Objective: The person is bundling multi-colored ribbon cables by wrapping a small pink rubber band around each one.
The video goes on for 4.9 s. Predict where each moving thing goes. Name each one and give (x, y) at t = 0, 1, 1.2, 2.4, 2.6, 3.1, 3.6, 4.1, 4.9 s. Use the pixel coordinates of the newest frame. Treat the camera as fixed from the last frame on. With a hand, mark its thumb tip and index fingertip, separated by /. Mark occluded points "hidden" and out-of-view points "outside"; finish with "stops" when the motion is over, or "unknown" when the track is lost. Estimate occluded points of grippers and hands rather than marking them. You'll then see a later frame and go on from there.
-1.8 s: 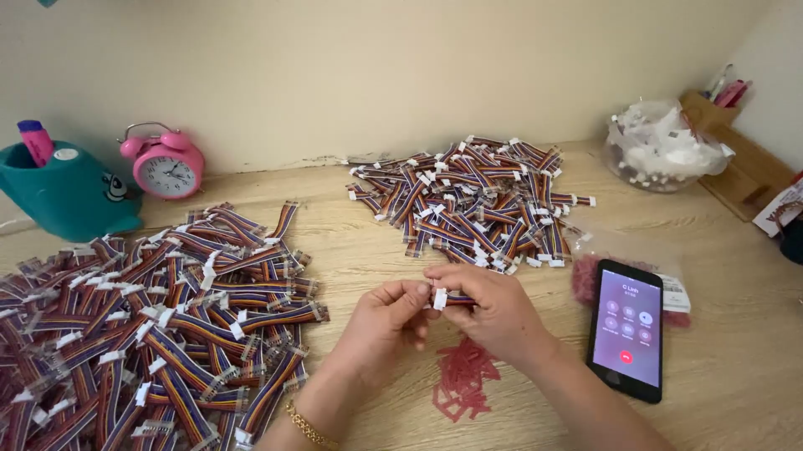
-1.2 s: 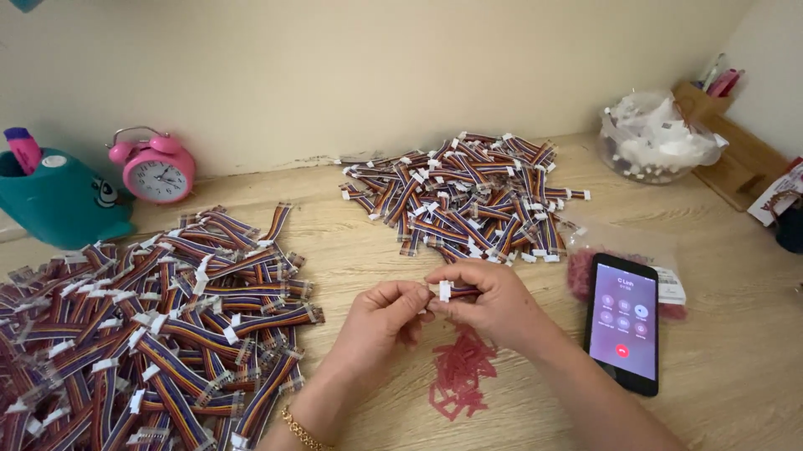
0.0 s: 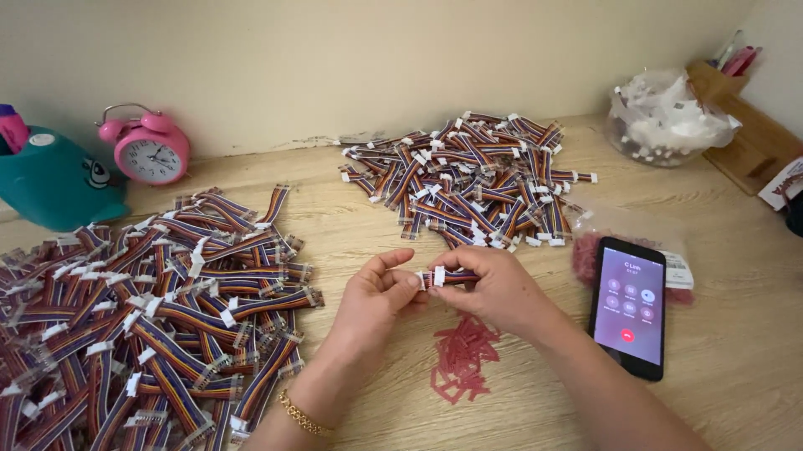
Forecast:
short ribbon cable with white plug: (452, 277) (445, 287) (442, 286) (441, 283) (439, 284) (436, 281) (431, 283) (489, 209) (475, 218)
multi-colored ribbon cable: (425, 279) (422, 280) (420, 278) (441, 260) (440, 262) (427, 277) (421, 280) (171, 237) hidden
left hand: (416, 281)/(413, 255) (418, 282)/(415, 262) (417, 279)/(416, 268) (421, 283)/(424, 274) (424, 285)/(427, 276) (424, 282)/(428, 272) (416, 279)/(420, 265) (186, 221)/(189, 210) (437, 282)/(431, 256)
right hand: (436, 298)/(428, 270) (437, 292)/(418, 268) (441, 290)/(422, 268) (442, 282)/(452, 286) (441, 282)/(448, 288) (439, 280)/(440, 289) (434, 281)/(432, 285) (481, 215)/(500, 228) (451, 228)/(449, 229)

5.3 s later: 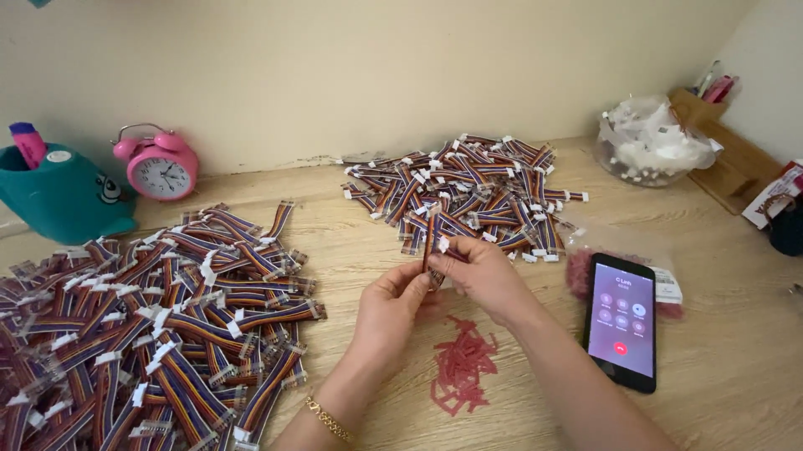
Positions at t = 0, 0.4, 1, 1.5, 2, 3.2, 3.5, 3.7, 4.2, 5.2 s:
short ribbon cable with white plug: (452, 248) (459, 243) (477, 227) (478, 239) (498, 329) (438, 264) (433, 278) (436, 279) (433, 283) (443, 278)
multi-colored ribbon cable: (429, 244) (418, 232) (427, 257) (441, 269) (433, 252) (414, 274) (412, 283) (413, 283) (411, 288) (458, 318)
left hand: (428, 277)/(430, 264) (408, 269)/(402, 256) (408, 274)/(395, 257) (412, 278)/(414, 270) (400, 273)/(397, 267) (405, 281)/(406, 269) (408, 279)/(405, 272) (408, 282)/(410, 277) (413, 286)/(405, 275) (419, 285)/(427, 280)
right hand: (428, 258)/(431, 258) (450, 258)/(446, 231) (453, 229)/(444, 241) (459, 248)/(461, 249) (492, 341)/(499, 336) (423, 284)/(420, 273) (421, 289)/(418, 275) (422, 292)/(419, 277) (417, 295)/(409, 278) (428, 294)/(420, 276)

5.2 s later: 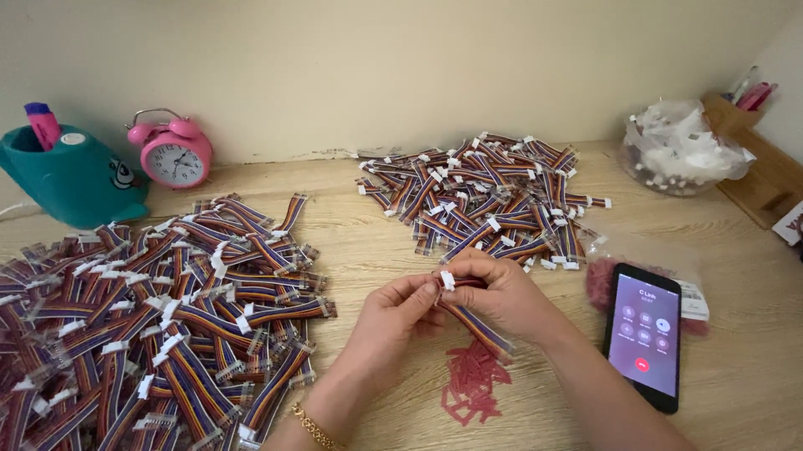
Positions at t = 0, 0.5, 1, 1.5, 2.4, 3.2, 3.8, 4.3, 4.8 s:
short ribbon cable with white plug: (459, 282) (458, 279) (450, 289) (451, 286) (454, 280) (442, 282) (447, 290) stops
multi-colored ribbon cable: (474, 324) (455, 308) (429, 291) stops
left hand: (435, 288)/(443, 283) (432, 286)/(430, 275) (427, 283)/(421, 276) (423, 286)/(417, 272) (427, 283)/(424, 271) (418, 283)/(417, 276) (422, 285)/(423, 276) stops
right hand: (443, 298)/(436, 278) (443, 293)/(438, 275) (437, 302)/(437, 285) (432, 300)/(432, 285) (435, 300)/(439, 277) (431, 299)/(426, 273) (449, 289)/(449, 296) stops

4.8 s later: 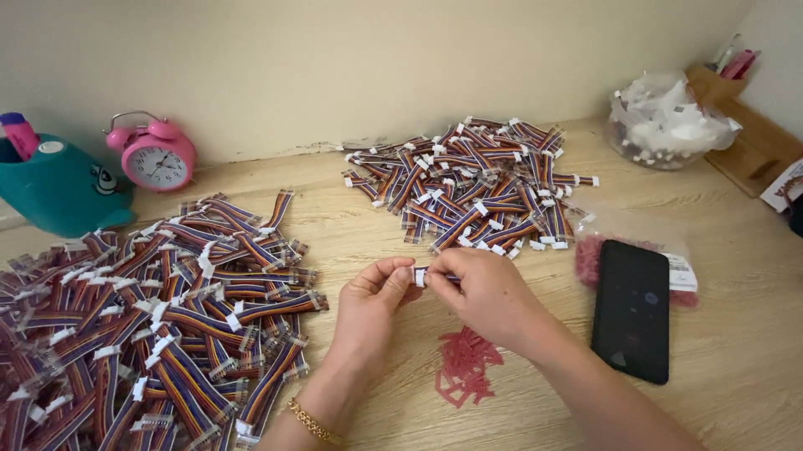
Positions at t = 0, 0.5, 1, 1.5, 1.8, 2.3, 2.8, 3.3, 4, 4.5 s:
short ribbon cable with white plug: (430, 278) (437, 251) (490, 201) (466, 234) (438, 273) (487, 229) (473, 244) (459, 298) (460, 278) (464, 272)
multi-colored ribbon cable: (415, 276) (388, 249) hidden hidden hidden hidden hidden hidden hidden hidden
multi-colored ribbon cable: (458, 227) (458, 227) (455, 231) (437, 249) (417, 260) (437, 255) (429, 259) (422, 253) (429, 259) (430, 262)
left hand: (410, 272)/(413, 264) (357, 240)/(364, 228) (254, 218)/(244, 199) (429, 267)/(432, 247) (406, 260)/(412, 246) (409, 271)/(412, 253) (393, 271)/(392, 262) (387, 267)/(386, 258) (394, 270)/(393, 260) (395, 271)/(394, 260)
right hand: (430, 277)/(437, 287) (444, 265)/(434, 258) (473, 203)/(496, 214) (444, 243)/(459, 247) (428, 284)/(417, 259) (464, 235)/(471, 243) (460, 258)/(465, 260) (456, 313)/(464, 305) (455, 297)/(447, 285) (449, 289)/(451, 290)

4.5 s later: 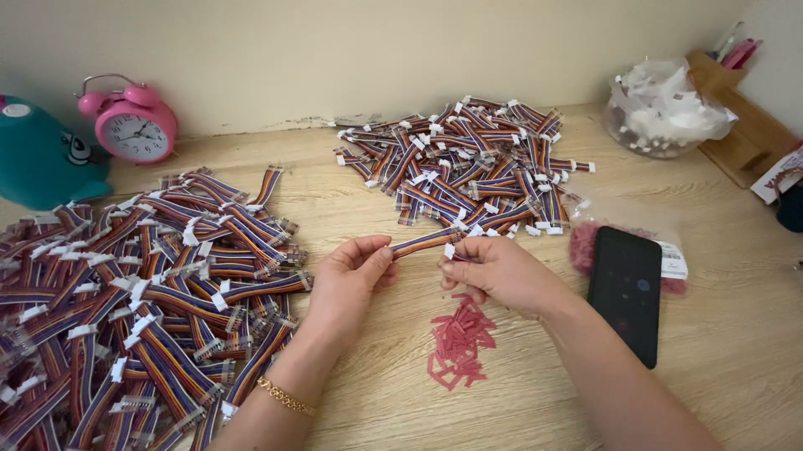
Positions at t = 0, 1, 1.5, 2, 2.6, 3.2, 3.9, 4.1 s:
short ribbon cable with white plug: (458, 254) (447, 255) (428, 273) (427, 275) (442, 269) (441, 272) (437, 262) (435, 268)
multi-colored ribbon cable: (423, 243) (423, 262) (402, 266) (402, 267) (417, 271) stops
left hand: (387, 251)/(386, 241) (417, 265)/(413, 253) (407, 271)/(395, 262) (402, 272)/(384, 251) (408, 267)/(394, 247) (411, 266)/(399, 250) (406, 261)/(407, 253) (409, 265)/(413, 256)
right hand: (443, 271)/(444, 272) (432, 271)/(426, 253) (421, 285)/(407, 257) (419, 286)/(407, 261) (430, 284)/(418, 261) (426, 288)/(418, 262) (440, 266)/(432, 263) (438, 270)/(433, 270)

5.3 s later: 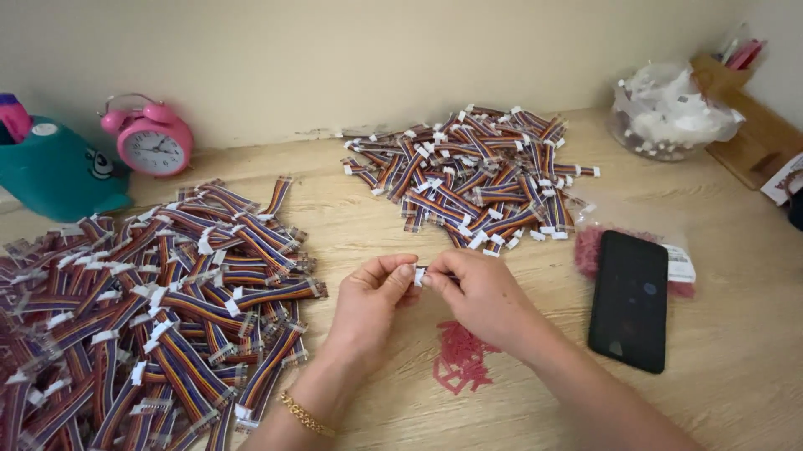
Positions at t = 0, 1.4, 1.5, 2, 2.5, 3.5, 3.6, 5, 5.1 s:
short ribbon cable with white plug: (428, 276) (465, 185) (465, 194) (450, 253) (469, 265) (455, 244) (449, 243) (433, 264) (438, 258)
multi-colored ribbon cable: hidden (443, 199) (445, 192) (421, 257) (413, 234) (410, 242) (408, 244) (411, 267) (413, 267)
left hand: (410, 269)/(415, 262) (393, 255)/(390, 223) (386, 244)/(382, 212) (405, 255)/(405, 235) (373, 247)/(377, 240) (379, 249)/(381, 242) (379, 249)/(381, 242) (408, 259)/(415, 267) (406, 262)/(414, 260)
right hand: (430, 277)/(428, 281) (451, 198)/(455, 195) (452, 202)/(455, 205) (445, 266)/(428, 259) (466, 285)/(465, 274) (445, 260)/(438, 253) (443, 259)/(438, 253) (417, 277)/(407, 256) (418, 274)/(412, 254)

